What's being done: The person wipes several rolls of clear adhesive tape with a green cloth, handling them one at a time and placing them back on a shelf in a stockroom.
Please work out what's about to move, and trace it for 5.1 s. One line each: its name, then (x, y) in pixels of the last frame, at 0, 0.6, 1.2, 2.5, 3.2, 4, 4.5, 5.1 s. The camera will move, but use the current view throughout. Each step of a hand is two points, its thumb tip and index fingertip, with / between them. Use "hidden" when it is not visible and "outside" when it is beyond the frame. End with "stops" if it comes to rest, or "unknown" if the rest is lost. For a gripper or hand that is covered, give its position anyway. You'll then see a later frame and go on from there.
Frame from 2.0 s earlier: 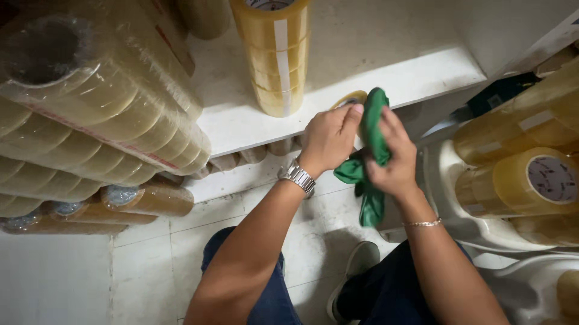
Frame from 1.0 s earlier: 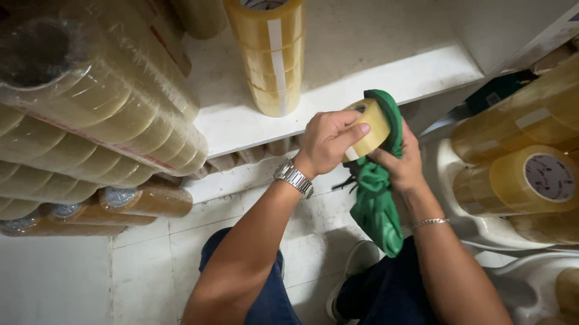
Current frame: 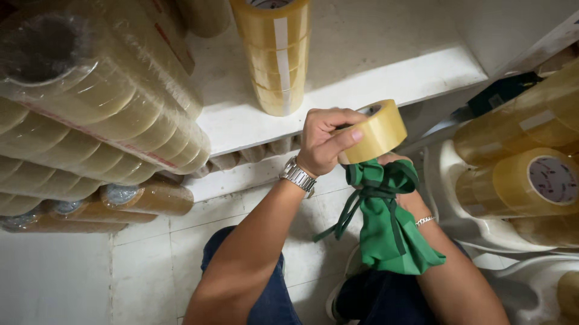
green cloth: (387, 206) (378, 168) (366, 182) (359, 177) (374, 145) (358, 176) (369, 174) (388, 169)
roll of clear yellowish tape: (373, 132) (372, 124) (362, 134) (365, 133) (358, 122) (370, 120) (386, 109) (375, 84)
left hand: (360, 132)/(369, 132) (356, 102)/(346, 95) (338, 96)/(346, 85) (316, 92)/(334, 89) (330, 98)/(334, 104) (370, 112)/(340, 99) (391, 148)/(354, 77) (373, 132)/(331, 42)
right hand: (374, 162)/(373, 160) (384, 146)/(402, 108) (368, 146)/(387, 115) (369, 150)/(400, 123) (367, 146)/(386, 114) (372, 138)/(395, 117) (384, 135)/(407, 117) (385, 159)/(432, 93)

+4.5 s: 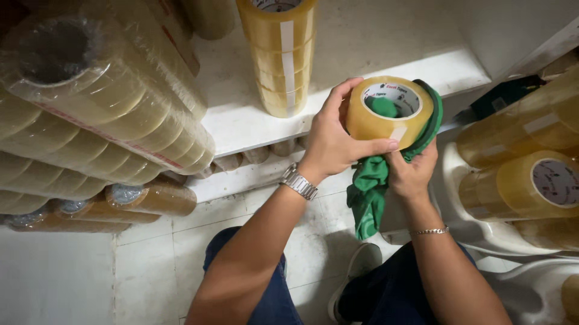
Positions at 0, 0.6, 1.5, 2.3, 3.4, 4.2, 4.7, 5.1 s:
green cloth: (373, 176) (392, 172) (370, 118) (338, 94) (333, 91) (330, 92) (327, 96) (347, 129)
roll of clear yellowish tape: (390, 112) (381, 87) (341, 3) outside outside outside outside outside
left hand: (395, 150)/(359, 80) (378, 135)/(337, 46) (305, 51)/outside (264, 15)/outside (267, 18)/outside (273, 23)/outside (273, 33)/outside (284, 96)/(239, 56)
right hand: (388, 137)/(411, 120) (390, 161)/(437, 97) (372, 121)/(390, 26) (334, 88)/outside (325, 84)/outside (323, 85)/outside (319, 91)/(325, 2) (340, 127)/(348, 55)

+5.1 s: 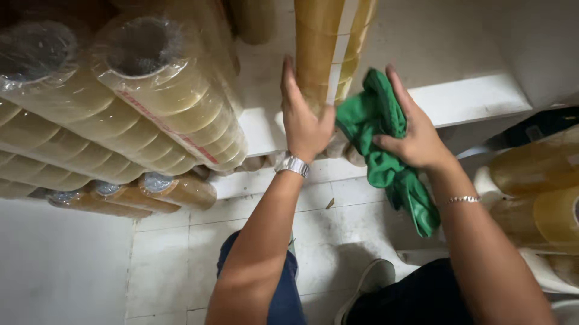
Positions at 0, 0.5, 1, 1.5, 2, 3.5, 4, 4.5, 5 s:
green cloth: (382, 140) (391, 160) (389, 164) stops
roll of clear yellowish tape: (337, 9) outside outside hidden hidden hidden hidden hidden hidden
stack of clear yellowish tape rolls: (329, 59) (333, 51) (322, 24) (312, 8) (310, 5) (306, 1) (307, 2) outside outside
left hand: (323, 102)/(287, 60) (343, 110)/(294, 88) (332, 80)/(286, 65) (327, 67)/(285, 45) (323, 48)/(278, 26) (341, 60)/(303, 31) (338, 55)/(317, 24) (336, 44)/(315, 18) (331, 43)/(313, 18)
right hand: (375, 138)/(392, 68) (384, 155)/(408, 108) (382, 166)/(402, 120) (383, 165)/(403, 121) (382, 160)/(396, 118) stops

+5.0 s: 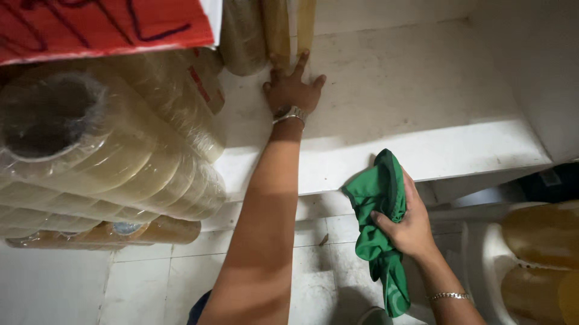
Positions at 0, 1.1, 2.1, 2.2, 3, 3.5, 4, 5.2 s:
green cloth: (378, 217) (413, 270) (444, 260) (441, 257) (432, 276) (433, 235) (428, 243) (450, 238)
stack of clear yellowish tape rolls: (289, 27) (305, 49) stops
roll of clear yellowish tape: (578, 304) (578, 304) outside outside (462, 218) (399, 196) (396, 203) (416, 220)
left hand: (324, 77)/(305, 49) (425, 225)/(427, 206) (569, 316)/outside (576, 321)/outside (455, 250)/(454, 215) (403, 224)/(404, 197) (433, 239)/(412, 208) (437, 254)/(424, 208)
right hand: (376, 215)/(392, 165) (401, 248)/(431, 204) (478, 297)/(497, 279) (476, 295)/(496, 276) (422, 244)/(462, 216) (420, 232)/(448, 209) (418, 238)/(425, 217) (442, 248)/(468, 208)

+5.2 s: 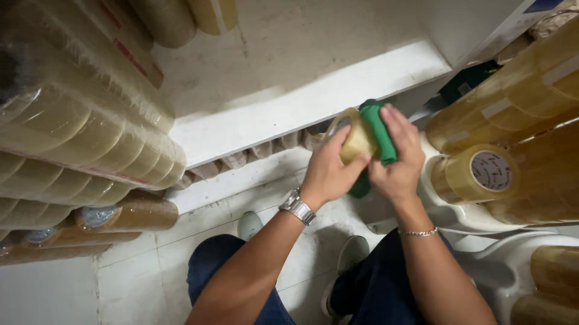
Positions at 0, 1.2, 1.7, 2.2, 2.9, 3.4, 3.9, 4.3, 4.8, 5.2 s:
green cloth: (376, 140) (377, 144) (376, 141) (368, 143) (371, 118) (367, 123) (366, 124) (348, 183) (380, 130) (358, 151)
roll of clear yellowish tape: (353, 137) (358, 148) (350, 148) (361, 119) (347, 123) (345, 122) (344, 124) (355, 122) (356, 115) (347, 122)
left hand: (371, 157)/(357, 126) (364, 170)/(362, 137) (367, 167)/(359, 142) (354, 136)/(351, 115) (362, 136)/(348, 109) (353, 133)/(342, 110) (353, 139)/(343, 109) (354, 147)/(352, 120) (334, 130)/(333, 91) (355, 145)/(313, 90)
right hand: (375, 152)/(382, 109) (358, 141)/(375, 115) (360, 148)/(375, 120) (372, 114)/(390, 93) (360, 121)/(372, 94) (354, 123)/(368, 94) (358, 128)/(368, 93) (360, 124)/(368, 110) (376, 126)/(397, 95) (358, 130)/(379, 103)

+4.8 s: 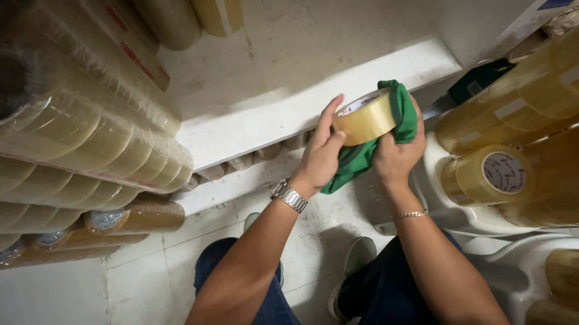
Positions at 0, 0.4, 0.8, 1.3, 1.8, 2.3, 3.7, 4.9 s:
green cloth: (389, 131) (367, 153) (379, 136) (375, 151) (378, 135) (373, 136) (355, 171) (368, 156)
roll of clear yellowish tape: (365, 116) (355, 123) (348, 124) (361, 125) (354, 112) (343, 120) (360, 122) (354, 126)
left hand: (343, 131)/(341, 92) (365, 147)/(320, 91) (358, 143)/(319, 90) (356, 150)/(324, 92) (362, 141)/(327, 99) (346, 127)/(327, 97) (362, 143)/(334, 96) (369, 145)/(341, 140)
right hand: (385, 127)/(407, 95) (367, 131)/(388, 104) (376, 136)/(395, 104) (376, 125)/(400, 106) (368, 133)/(382, 122) (370, 139)/(389, 113) (383, 126)/(403, 103) (370, 129)/(379, 111)

